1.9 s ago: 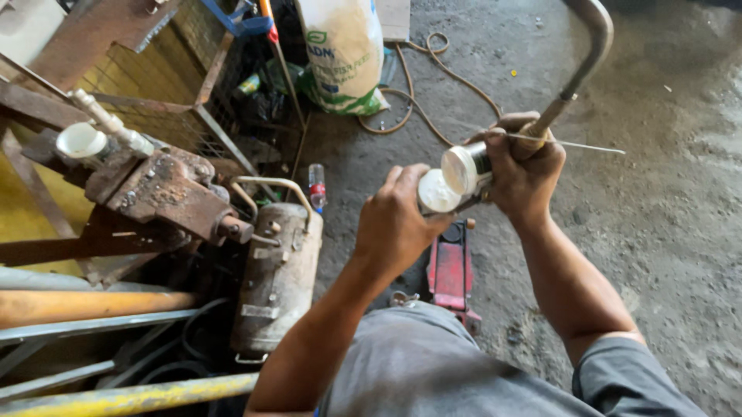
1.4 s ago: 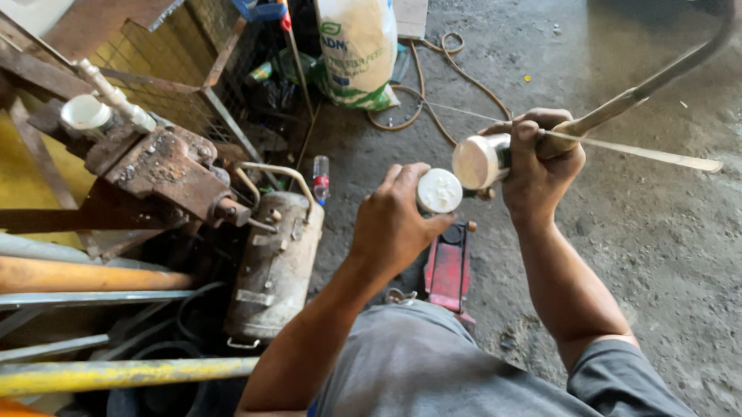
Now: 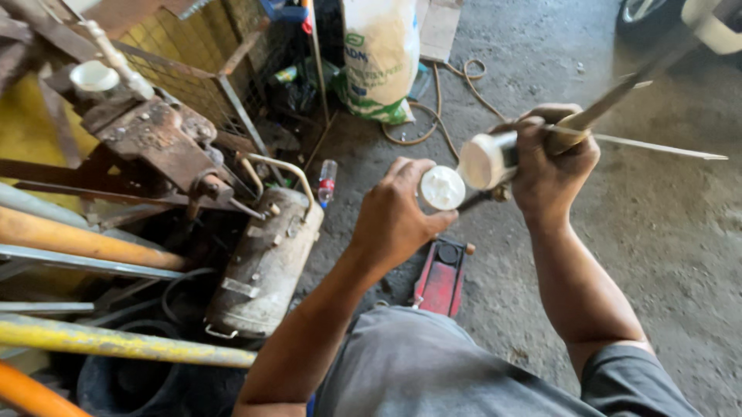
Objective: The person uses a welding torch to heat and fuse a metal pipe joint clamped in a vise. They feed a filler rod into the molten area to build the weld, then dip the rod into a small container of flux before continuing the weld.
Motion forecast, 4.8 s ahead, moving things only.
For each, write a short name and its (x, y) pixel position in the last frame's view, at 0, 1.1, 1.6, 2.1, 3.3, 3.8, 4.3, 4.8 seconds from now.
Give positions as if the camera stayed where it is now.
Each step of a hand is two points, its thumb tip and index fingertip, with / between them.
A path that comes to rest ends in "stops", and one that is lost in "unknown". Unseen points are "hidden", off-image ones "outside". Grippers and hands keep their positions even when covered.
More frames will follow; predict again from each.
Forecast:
brass welding torch: (580, 122) (530, 160) (535, 191) (571, 210) (590, 179) (563, 154) (506, 143) (469, 161)
thin filler rod: (562, 130) (500, 167) (509, 193) (542, 208) (554, 180) (528, 161) (460, 150) (428, 166)
small flux jar with dark label: (492, 159) (470, 185) hidden hidden (540, 187) (519, 170) (347, 134) (17, 171)
round lid holding flux powder: (442, 188) (456, 178) (474, 195) (509, 207) (534, 180) (510, 166) (351, 151) (53, 161)
left hand: (452, 213)/(432, 165) (480, 201)/(460, 150) (501, 213)/(486, 167) (536, 225)/(525, 179) (545, 199)/(557, 116) (519, 181)/(515, 110) (365, 169)/(324, 112) (71, 141)/outside
right hand: (519, 123)/(522, 122) (491, 162)/(479, 167) (505, 188)/(487, 191) (543, 203)/(524, 204) (557, 178)/(533, 175) (531, 159)/(510, 160) (492, 133)/(476, 141) (456, 147)/(446, 161)

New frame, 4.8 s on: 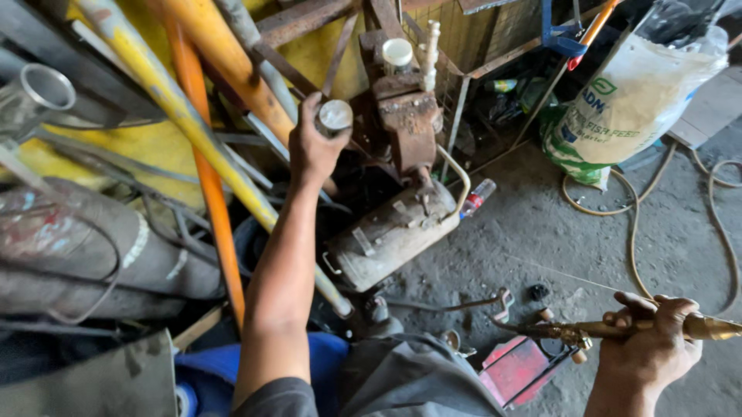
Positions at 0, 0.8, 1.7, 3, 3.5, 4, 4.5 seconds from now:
brass welding torch: (696, 328) (606, 270) (616, 244) (544, 209) (529, 205) (544, 231) (506, 217)
thin filler rod: (632, 295) hidden (219, 200) outside outside (305, 11) (276, 27)
left hand: (359, 112)/(323, 73) (382, 159)/(367, 132) (274, 198)/(266, 196) outside outside (348, 37)/(347, 34) (335, 46)/(333, 45)
right hand: (689, 302)/(660, 305) (574, 247)/(568, 254) (613, 248)/(594, 236) (541, 217)/(520, 217) (525, 214)/(507, 217) (538, 240)/(518, 241) (504, 223)/(491, 226)

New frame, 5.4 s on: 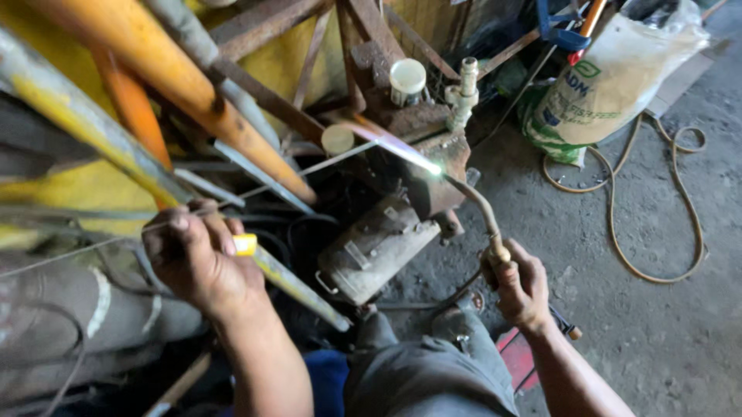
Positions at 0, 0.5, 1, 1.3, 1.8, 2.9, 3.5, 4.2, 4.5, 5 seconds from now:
brass welding torch: (499, 246) (452, 259) (473, 258) (484, 261) (499, 276) (494, 250) stops
thin filler rod: (191, 214) (169, 197) (162, 179) (180, 174) (186, 176) (276, 152) (292, 137) (296, 134) stops
yellow lighter: (243, 244) (207, 231) (209, 208) (234, 205) (223, 208) (255, 178) (291, 158) (295, 153) stops
left hand: (182, 221)/(187, 217) (151, 201)/(161, 199) (179, 170)/(179, 173) (207, 168)/(207, 168) (199, 170)/(198, 173) (214, 157)/(213, 160) (252, 138)/(253, 136) (256, 130)/(258, 131) stops
right hand: (507, 262)/(492, 264) (450, 276)/(445, 279) (473, 274)/(465, 273) (484, 275)/(474, 278) (495, 290)/(480, 287) (490, 263)/(480, 262) (487, 254)/(479, 257) (483, 253)/(475, 254) (483, 255)/(474, 256) (484, 260)/(475, 259)

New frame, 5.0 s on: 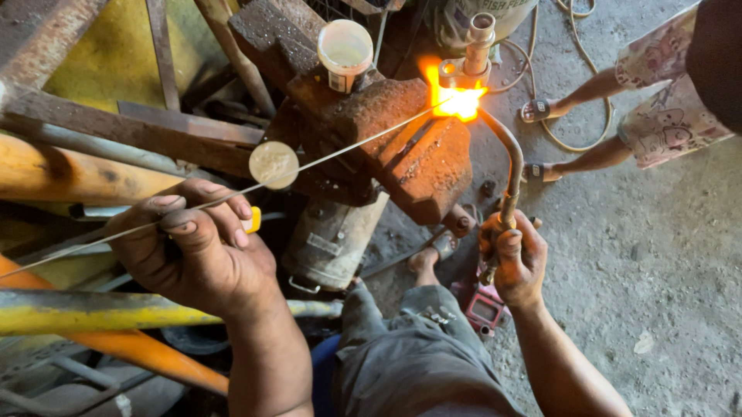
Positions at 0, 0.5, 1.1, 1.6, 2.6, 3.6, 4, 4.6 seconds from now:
brass welding torch: (507, 215) (501, 216) (505, 216) (505, 216) (505, 216) (503, 220) (508, 230) (505, 233)
thin filler rod: (238, 193) (237, 193) (235, 190) (232, 192) (228, 191) (148, 244) (208, 180) (204, 153)
yellow lighter: (252, 219) (251, 220) (263, 212) (248, 216) (229, 222) (144, 298) (199, 207) (232, 177)
left hand: (181, 220)/(175, 210) (180, 215)/(175, 210) (204, 209)/(197, 198) (178, 215)/(173, 208) (156, 227)/(146, 218) (69, 280)/(84, 287) (121, 207)/(117, 201) (187, 153)/(175, 144)
right hand: (514, 238)/(487, 228) (508, 239)/(482, 232) (512, 238)/(486, 230) (511, 240)/(485, 230) (511, 238)/(484, 230) (509, 242)/(484, 234) (509, 254)/(485, 246) (506, 256)/(483, 249)

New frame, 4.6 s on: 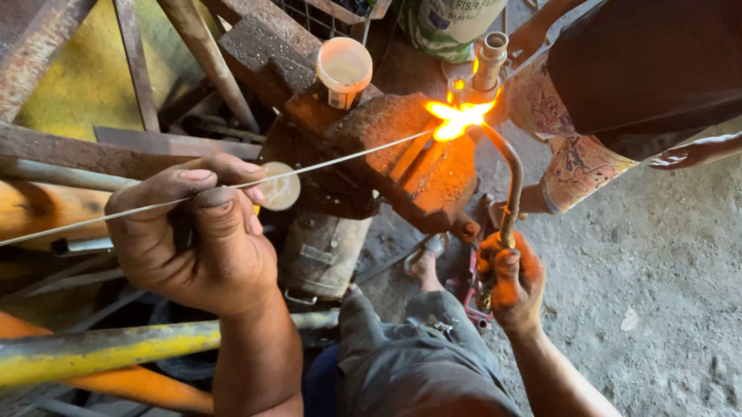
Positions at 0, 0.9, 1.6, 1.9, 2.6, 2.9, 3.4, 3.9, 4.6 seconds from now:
brass welding torch: (508, 232) (506, 232) (507, 233) (505, 232) (505, 232) (504, 232) (502, 228) (520, 231) (541, 206)
thin filler rod: (226, 188) (239, 193) (237, 192) (236, 191) (238, 193) (237, 193) (234, 199) (230, 230) (189, 286)
yellow lighter: (255, 210) hidden hidden hidden hidden hidden hidden hidden (180, 316)
left hand: (211, 191)/(194, 181) (194, 203)/(170, 195) (211, 188)/(184, 190) (212, 187)/(187, 189) (230, 183)/(203, 189) (230, 182)/(198, 185) (215, 188)/(183, 191) (167, 259)/(132, 243) (110, 363)/(72, 344)
right hand: (512, 254)/(486, 248) (510, 253)/(483, 248) (511, 254)/(484, 249) (511, 255)/(483, 249) (510, 255)/(482, 249) (511, 254)/(482, 248) (507, 252)/(479, 243) (521, 254)/(490, 246) (550, 224)/(514, 221)

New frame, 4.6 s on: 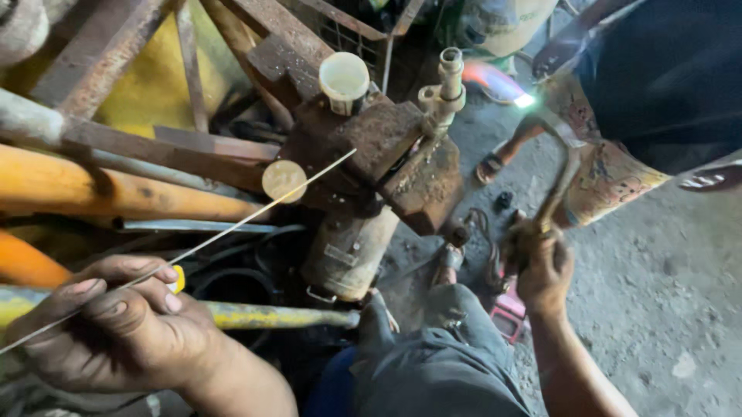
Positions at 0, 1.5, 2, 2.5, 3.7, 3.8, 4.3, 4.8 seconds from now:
brass welding torch: (545, 220) (472, 166) (466, 141) (489, 129) (601, 229) (590, 229) (519, 234) (518, 223)
thin filler rod: (185, 255) (267, 319) (381, 396) (342, 412) (165, 262) (163, 265) (173, 255) (229, 252)
yellow lighter: (175, 278) hidden hidden hidden hidden (210, 298) (199, 300) (260, 278)
left hand: (114, 302)/(93, 288) (343, 224)/(331, 225) (409, 275)/(400, 285) (351, 348)/(338, 351) (145, 264)/(145, 264) (142, 268)/(145, 269) (125, 288)/(140, 286) (207, 279)/(200, 261)
right hand: (550, 237)/(519, 234) (474, 176)/(470, 168) (470, 153)/(467, 149) (502, 140)/(491, 147) (609, 254)/(572, 239) (596, 251)/(563, 239) (526, 251)/(511, 242) (522, 238)/(509, 231)

